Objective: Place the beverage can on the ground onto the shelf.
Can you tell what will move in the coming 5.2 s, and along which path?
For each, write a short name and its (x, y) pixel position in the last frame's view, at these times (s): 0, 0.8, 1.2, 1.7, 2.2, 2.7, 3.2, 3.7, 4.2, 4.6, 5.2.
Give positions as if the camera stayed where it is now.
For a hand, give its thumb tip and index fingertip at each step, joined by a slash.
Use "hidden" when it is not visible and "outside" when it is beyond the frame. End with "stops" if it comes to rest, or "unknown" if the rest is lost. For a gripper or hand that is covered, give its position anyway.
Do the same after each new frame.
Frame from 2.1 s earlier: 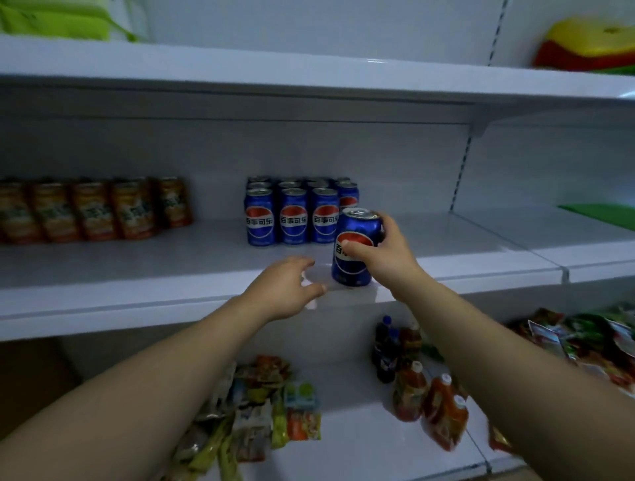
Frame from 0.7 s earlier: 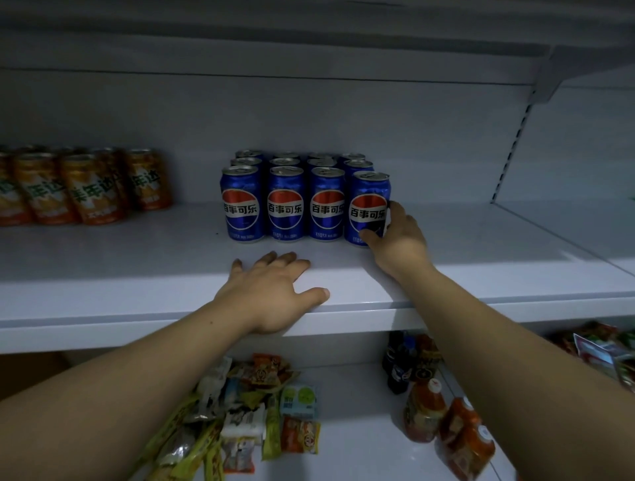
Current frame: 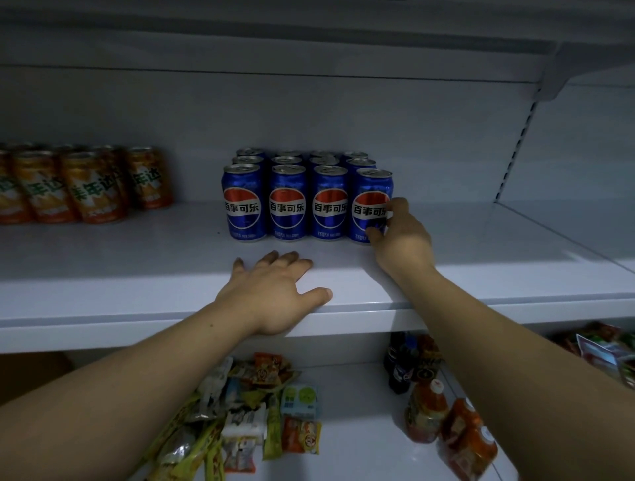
orange Mirinda can: hidden hidden hidden outside outside outside outside outside outside (583, 446) (98, 282)
left hand: (327, 285)/(314, 253) (329, 285)/(313, 254) (425, 360)/(405, 298) outside outside outside outside outside outside outside/(527, 386) (91, 368)/(94, 289)
right hand: (373, 226)/(388, 210) (380, 245)/(398, 223) (514, 323)/(549, 291) outside outside outside outside outside outside (562, 411)/outside (62, 259)/(144, 184)

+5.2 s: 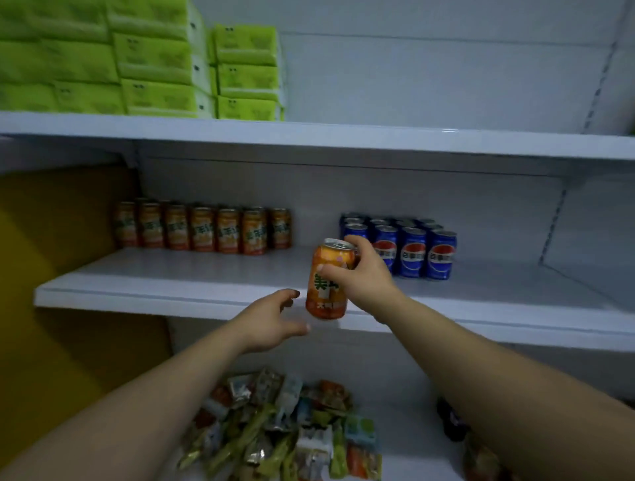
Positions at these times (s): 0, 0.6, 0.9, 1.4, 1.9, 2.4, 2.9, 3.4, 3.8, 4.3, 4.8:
orange Mirinda can: (330, 279) (281, 255) (280, 248) (280, 235) stops
left hand: (313, 324)/(298, 288) (256, 283)/(243, 272) (256, 284)/(247, 269) (256, 285)/(247, 269) (256, 284)/(247, 270) (348, 305)/(335, 280) (585, 426)/(561, 367) outside outside outside outside
right hand: (321, 266)/(344, 235) (273, 253)/(292, 228) (270, 254)/(286, 228) (273, 242)/(288, 222) (271, 244)/(295, 223) (365, 266)/(386, 243) (618, 367)/outside outside outside outside outside

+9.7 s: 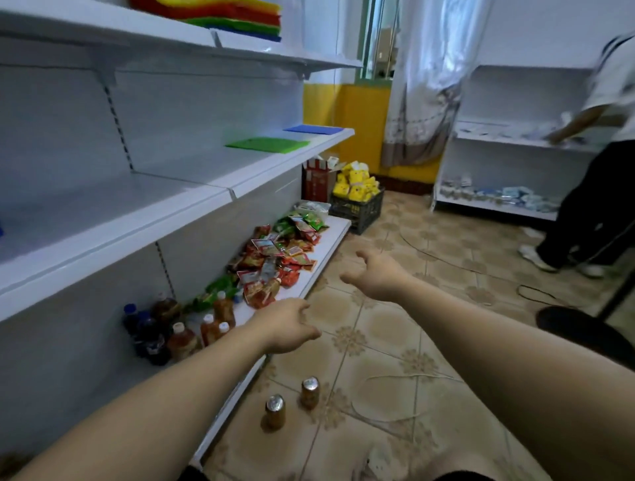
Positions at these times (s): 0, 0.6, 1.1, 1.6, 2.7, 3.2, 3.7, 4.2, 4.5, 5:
orange Mirinda can: (310, 393) (310, 393) (310, 386) (313, 367) (190, 247) outside hidden hidden hidden hidden
left hand: (324, 331)/(309, 299) (319, 364)/(313, 359) (311, 395)/(304, 377) (320, 382)/(305, 371) (216, 283)/(193, 241) outside unknown
right hand: (338, 270)/(358, 248) (332, 335)/(342, 320) (310, 391)/(314, 371) (310, 363)/(315, 348) (176, 215)/(207, 185) outside unknown

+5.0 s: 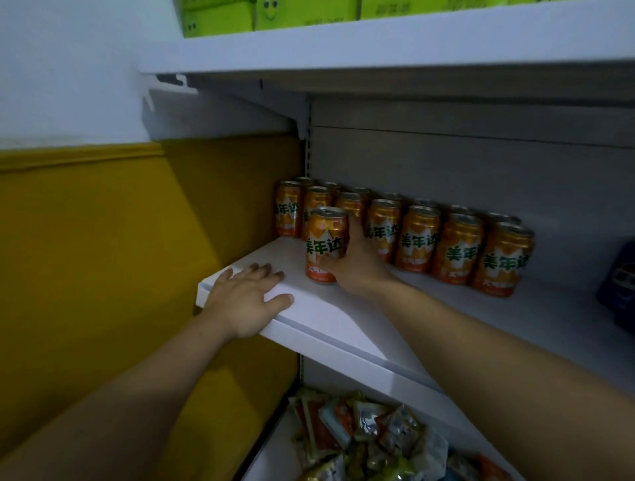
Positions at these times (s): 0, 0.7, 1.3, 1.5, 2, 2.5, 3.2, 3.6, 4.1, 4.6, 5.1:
orange Mirinda can: (325, 245) (291, 226) (271, 216) stops
left hand: (294, 294)/(286, 267) (291, 292)/(286, 265) (288, 293)/(285, 265) (288, 293)/(285, 265) (288, 293)/(286, 267) (291, 288)/(282, 269) outside unknown
right hand: (313, 252)/(344, 206) (282, 233)/(304, 197) (259, 221)/(288, 187) (259, 222)/(291, 187) (260, 221)/(292, 188) (313, 247)/(327, 229) outside unknown

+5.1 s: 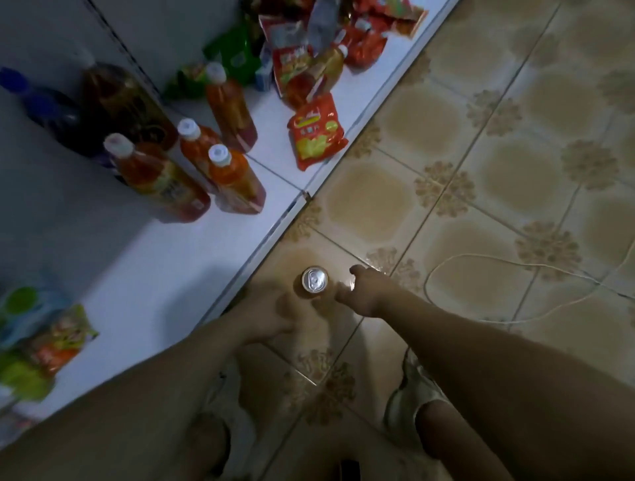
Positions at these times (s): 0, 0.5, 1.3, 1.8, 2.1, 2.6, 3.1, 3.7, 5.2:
orange Mirinda can: (314, 283) (308, 284) (397, 402) hidden hidden hidden hidden hidden hidden
left hand: (296, 320)/(290, 299) (302, 317)/(296, 292) (373, 478)/(362, 323) unknown
right hand: (332, 289)/(353, 271) (304, 298)/(309, 263) (419, 402)/(524, 284) unknown

